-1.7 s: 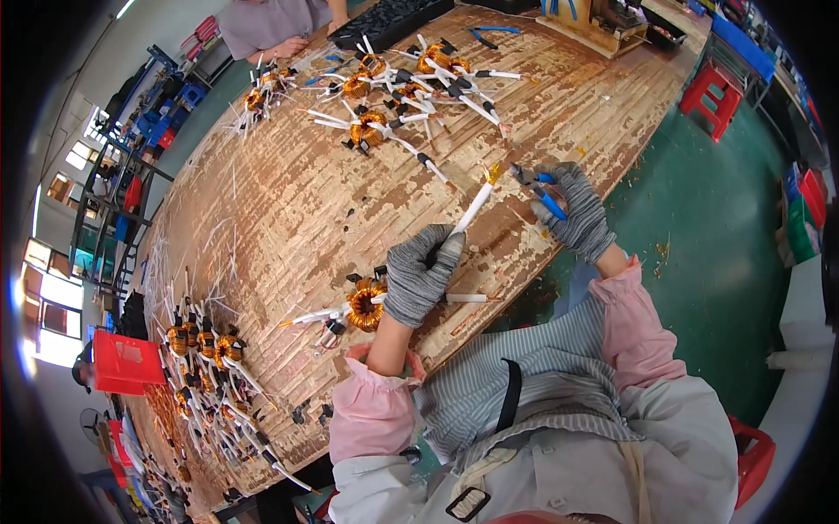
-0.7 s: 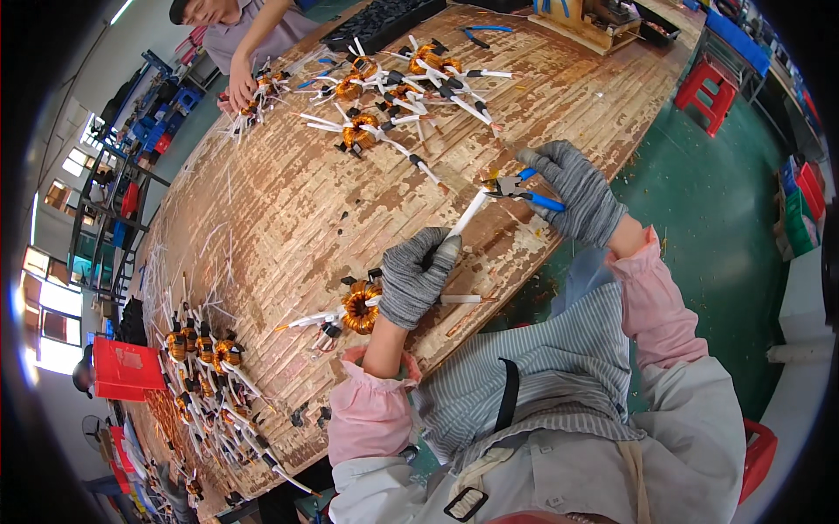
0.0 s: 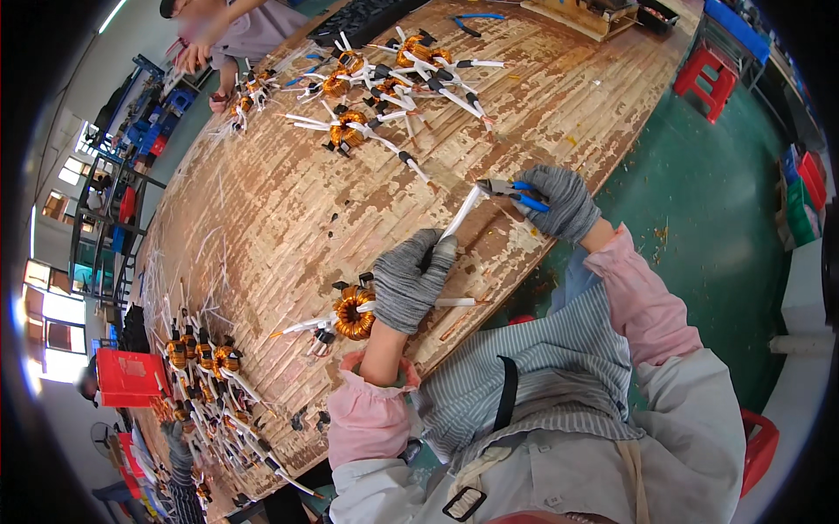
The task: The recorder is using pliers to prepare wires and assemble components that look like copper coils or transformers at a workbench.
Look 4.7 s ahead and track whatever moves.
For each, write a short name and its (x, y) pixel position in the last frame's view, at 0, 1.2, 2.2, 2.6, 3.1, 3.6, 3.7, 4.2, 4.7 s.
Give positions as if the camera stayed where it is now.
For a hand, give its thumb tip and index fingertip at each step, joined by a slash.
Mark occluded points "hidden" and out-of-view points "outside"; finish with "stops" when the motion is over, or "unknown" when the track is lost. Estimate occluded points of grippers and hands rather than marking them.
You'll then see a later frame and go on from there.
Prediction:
blue-handled cutting pliers: (513, 191) (511, 190) (495, 171) (529, 151) (560, 137) (548, 135) (547, 133) (540, 137) (542, 127)
copper coil with white-sleeved leads: (355, 313) (355, 312) (353, 316) (352, 315) (356, 312) (362, 309) (362, 306) (366, 308) (402, 303)
left hand: (447, 244)/(441, 239) (448, 245)/(439, 237) (438, 246)/(433, 240) (447, 247)/(442, 240) (452, 251)/(444, 242) (486, 223)/(471, 202) (483, 219)/(468, 199) (488, 222)/(490, 201) (506, 237)/(502, 221)
right hand: (517, 198)/(520, 178) (516, 205)/(519, 177) (487, 188)/(502, 172) (514, 166)/(520, 150) (540, 147)/(540, 151) (530, 146)/(528, 149) (528, 145)/(526, 150) (524, 145)/(520, 151) (521, 139)/(522, 143)

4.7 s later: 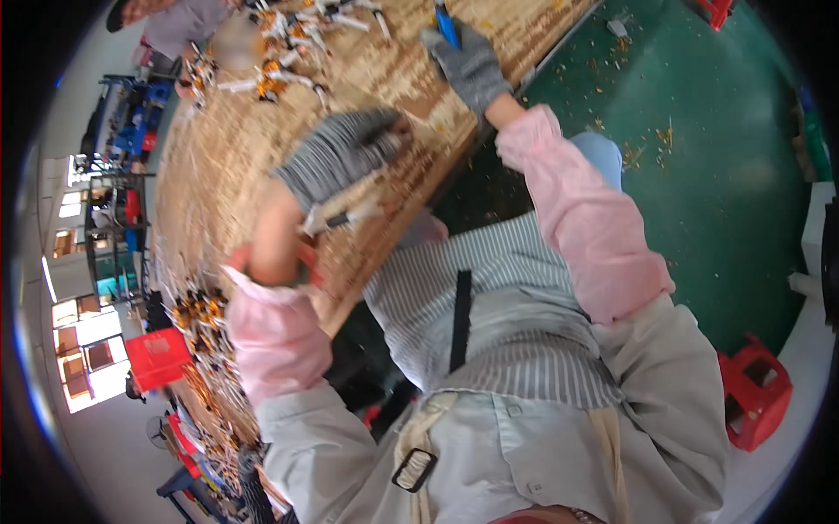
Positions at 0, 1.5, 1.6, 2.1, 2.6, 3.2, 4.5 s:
blue-handled cutting pliers: (444, 22) (450, 14) (452, 13) (451, 18) (422, 51) (389, 88) (389, 92)
copper coil with white-sleeved leads: (299, 229) (267, 253) (269, 247) (282, 237) (271, 237) stops
left hand: (394, 143)/(398, 127) (353, 166)/(350, 139) (355, 166)/(355, 144) (361, 156)/(359, 136) (331, 133)/(332, 117) (338, 134)/(334, 117) (338, 135)/(332, 117)
right hand: (419, 40)/(430, 44) (426, 29)/(433, 41) (426, 30)/(434, 42) (426, 34)/(429, 39) (402, 76)/(427, 63) (397, 104)/(405, 51) (397, 111)/(399, 73)

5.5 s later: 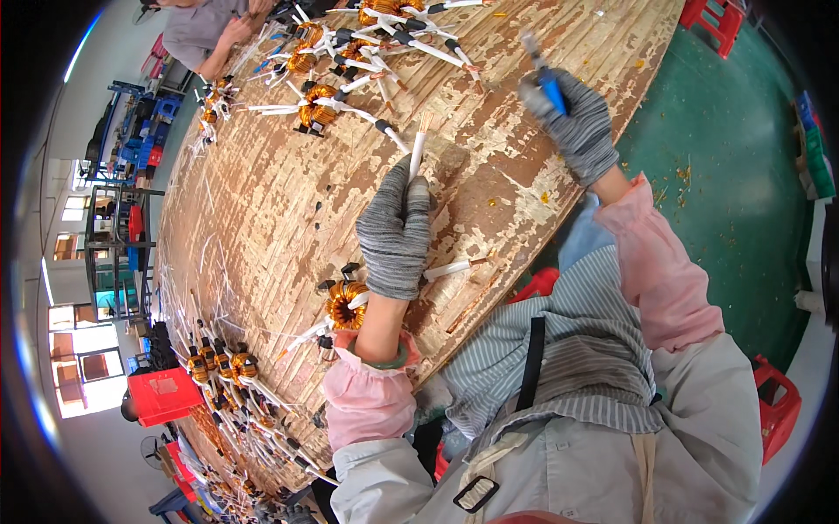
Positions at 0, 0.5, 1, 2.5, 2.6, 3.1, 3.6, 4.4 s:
blue-handled cutting pliers: (545, 79) (549, 66) (535, 78) (514, 90) stops
left hand: (418, 188)/(410, 166) (419, 191)/(409, 172) (423, 191)/(412, 171) (375, 205)/(362, 175) (317, 251)/(308, 202) (223, 375)/(295, 360) (132, 424)/(152, 440) (350, 318)/(318, 281)
right hand: (517, 99)/(522, 89) (525, 83)/(528, 85) (513, 102)/(521, 93) (494, 116)/(518, 92) stops

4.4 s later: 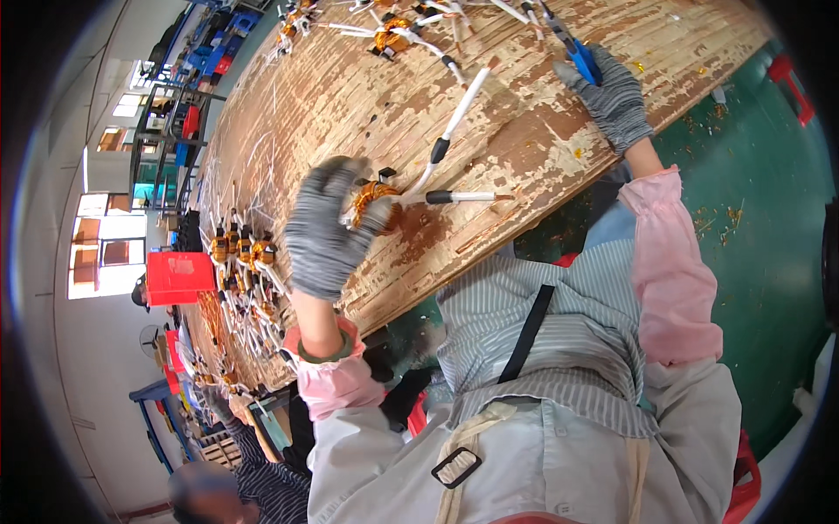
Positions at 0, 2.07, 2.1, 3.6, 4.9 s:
blue-handled cutting pliers: (577, 54) (568, 50) (572, 50) (494, 131) (482, 132)
copper coil with white-sleeved leads: (375, 208) (351, 178) (351, 176) (388, 218) (390, 219)
left hand: (371, 208)/(353, 168) (357, 196)/(358, 156) (363, 195)/(360, 157) (420, 140)/(432, 132) (423, 146)/(428, 135)
right hand: (554, 67)/(578, 63) (547, 65)/(572, 58) (548, 66)/(573, 59) (498, 157)/(518, 123) (479, 158)/(509, 132)

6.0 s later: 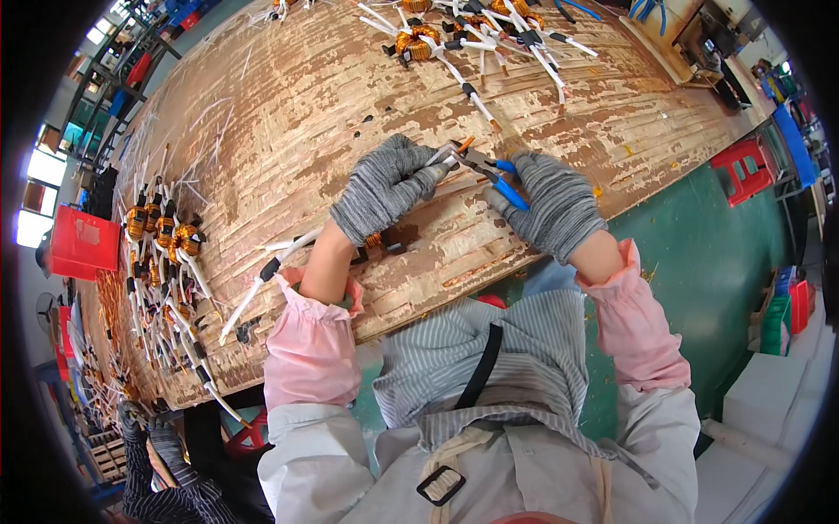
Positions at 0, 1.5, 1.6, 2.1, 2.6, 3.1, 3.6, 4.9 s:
blue-handled cutting pliers: (492, 174) (505, 181) (506, 184) (513, 166) (574, 136) (497, 173) (497, 156) (496, 161)
copper coil with white-sleeved leads: (367, 234) (363, 243) (363, 242) (366, 241) (384, 229) (350, 229) (363, 225) (364, 226)
left hand: (437, 173)/(440, 163) (439, 200)/(449, 195) (440, 198)/(449, 194) (441, 182)/(448, 175) (447, 212)/(439, 181) (407, 150)/(397, 136) (419, 160)/(408, 135) (427, 168)/(429, 145)
right hand: (490, 192)/(515, 181) (507, 191)/(501, 142) (503, 205)/(506, 168) (512, 175)/(517, 157) (557, 151)/(551, 149) (495, 191)/(513, 170) (484, 180)/(508, 165) (484, 191)/(496, 172)

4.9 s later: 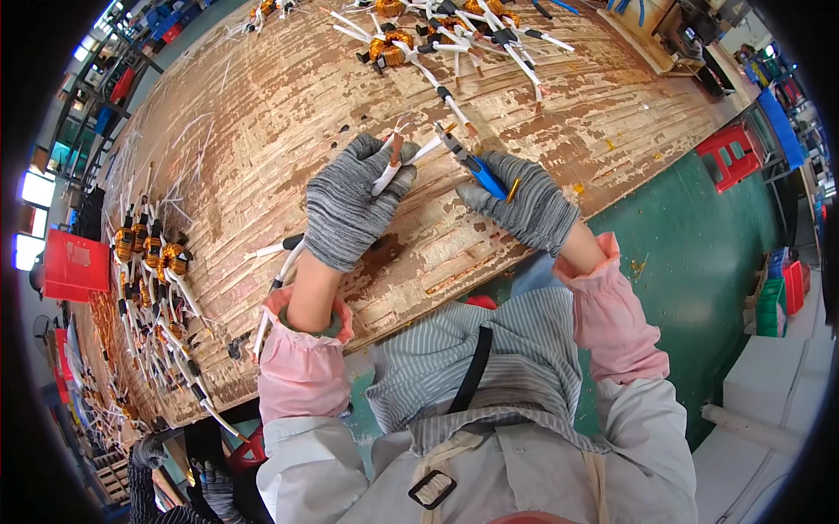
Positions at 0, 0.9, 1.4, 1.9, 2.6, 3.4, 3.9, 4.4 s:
blue-handled cutting pliers: (473, 164) (478, 192) (483, 185) (485, 177) (496, 165) (527, 142) stops
copper coil with white-sleeved leads: (343, 238) (336, 252) (346, 246) (348, 245) (347, 237) (358, 240) stops
left hand: (402, 175)/(404, 153) (405, 202)/(409, 173) (414, 190)/(414, 166) (408, 184)/(410, 161) (408, 190)/(408, 169) (430, 213)/(432, 190) (433, 221)/(434, 191) (432, 211)/(432, 188)
right hand: (461, 195)/(473, 175) (472, 222)/(471, 209) (473, 206)/(482, 191) (478, 195)/(498, 173) (477, 176)/(494, 151) (456, 192)/(465, 196) (459, 198)/(481, 205) (462, 175)/(483, 179)

